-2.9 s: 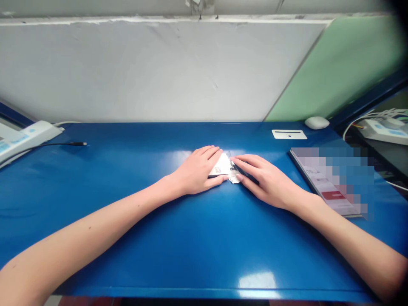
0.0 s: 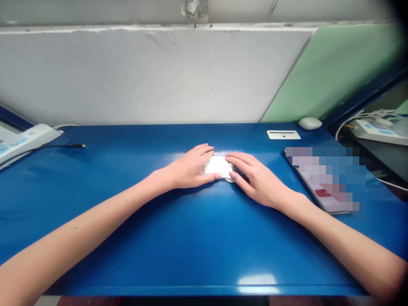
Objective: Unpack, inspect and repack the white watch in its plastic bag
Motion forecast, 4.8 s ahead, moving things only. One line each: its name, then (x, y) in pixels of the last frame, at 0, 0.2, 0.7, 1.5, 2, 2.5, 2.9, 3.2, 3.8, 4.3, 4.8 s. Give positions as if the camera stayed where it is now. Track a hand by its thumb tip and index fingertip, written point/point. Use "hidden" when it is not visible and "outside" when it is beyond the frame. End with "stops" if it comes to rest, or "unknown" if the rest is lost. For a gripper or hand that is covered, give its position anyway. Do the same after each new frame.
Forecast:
clear plastic bag with white label: (217, 167) (215, 167) (214, 166) (217, 167) (217, 167) (217, 166) (216, 166) (217, 166) (218, 168) (222, 169) (231, 167)
left hand: (218, 177)/(215, 157) (212, 182)/(209, 156) (207, 184)/(204, 153) (207, 185)/(201, 154) (206, 185)/(202, 155) (206, 183)/(202, 154) (206, 182)/(202, 154) (206, 182)/(204, 153) (212, 180)/(214, 157) (211, 181)/(221, 161) (210, 181)/(217, 157)
right hand: (232, 175)/(225, 161) (233, 177)/(226, 162) (234, 179)/(229, 152) stops

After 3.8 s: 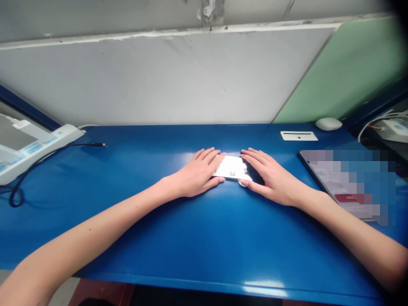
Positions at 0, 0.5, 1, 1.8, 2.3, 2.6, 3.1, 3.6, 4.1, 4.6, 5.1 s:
clear plastic bag with white label: (229, 167) (234, 168) (245, 166) (238, 174) (236, 178) (234, 176) (233, 173) (234, 172) (235, 169) stops
white wristwatch: hidden hidden (254, 157) (238, 164) (236, 168) (234, 169) (233, 167) (234, 166) (235, 163) stops
left hand: (224, 179)/(226, 156) (223, 180)/(233, 161) (223, 180)/(230, 156) (223, 196)/(230, 150) (225, 201)/(229, 154) (226, 198)/(227, 155) (227, 194)/(224, 153) (228, 194)/(225, 153) (226, 188)/(226, 153) (226, 190)/(226, 153) (222, 179)/(225, 154)

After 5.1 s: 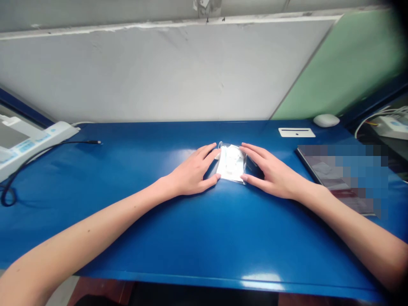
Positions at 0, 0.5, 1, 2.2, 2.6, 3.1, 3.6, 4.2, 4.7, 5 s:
clear plastic bag with white label: (231, 164) (226, 162) (226, 161) (226, 161) (231, 171) (223, 167) (229, 163) (233, 171) (229, 164) (229, 164)
white wristwatch: (232, 158) (230, 157) (230, 157) (230, 157) (233, 163) (229, 166) (234, 164) hidden hidden hidden
left hand: (219, 176)/(223, 151) (220, 174)/(222, 153) (218, 171)/(222, 152) (218, 170)/(221, 153) (220, 178)/(227, 165) (222, 180)/(227, 157) (214, 167)/(224, 157) (221, 188)/(229, 158) (219, 175)/(218, 153) (221, 177)/(219, 153)
right hand: (243, 177)/(240, 149) (246, 169)/(240, 157) (246, 169)/(240, 157) (245, 170)/(239, 157) (244, 173)/(236, 153) (245, 177)/(237, 158) (256, 162)/(246, 159) (249, 162)/(243, 156) (243, 176)/(240, 151) (243, 175)/(240, 151)

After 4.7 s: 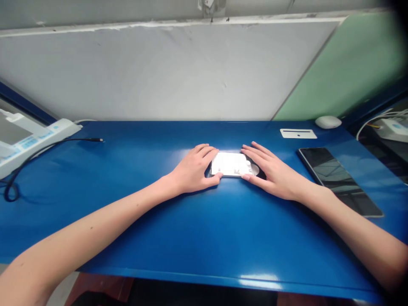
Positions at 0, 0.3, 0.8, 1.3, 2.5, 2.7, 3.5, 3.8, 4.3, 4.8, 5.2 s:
right hand: (244, 176)/(242, 151) (245, 175)/(241, 151) (253, 166)/(243, 154) (252, 164)/(242, 156) (256, 161)/(247, 159) (252, 164)/(244, 162) (244, 173)/(241, 162) (243, 172)/(240, 164) stops

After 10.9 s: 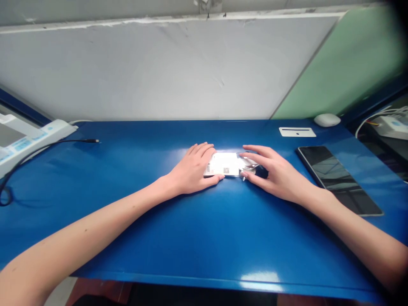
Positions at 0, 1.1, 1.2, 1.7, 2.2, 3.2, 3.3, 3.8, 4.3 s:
clear plastic bag with white label: (224, 164) (226, 163) (226, 163) (208, 151) stops
white wristwatch: (245, 163) (274, 137) (276, 133) (254, 154) (274, 124) (241, 128) stops
left hand: (221, 178)/(216, 155) (221, 175)/(216, 155) (222, 176)/(218, 154) (223, 164)/(228, 134) (254, 157)/(253, 168) (252, 144)/(263, 159) (250, 147)/(262, 160) (246, 145)/(258, 158) (244, 145)/(259, 160)
right hand: (245, 173)/(240, 156) (280, 144)/(273, 135) (283, 139)/(276, 129) (261, 161)/(255, 149) (256, 118)/(263, 123) (236, 105)/(221, 111) (238, 104)/(223, 110) (238, 106)/(221, 106) (239, 103)/(218, 111)

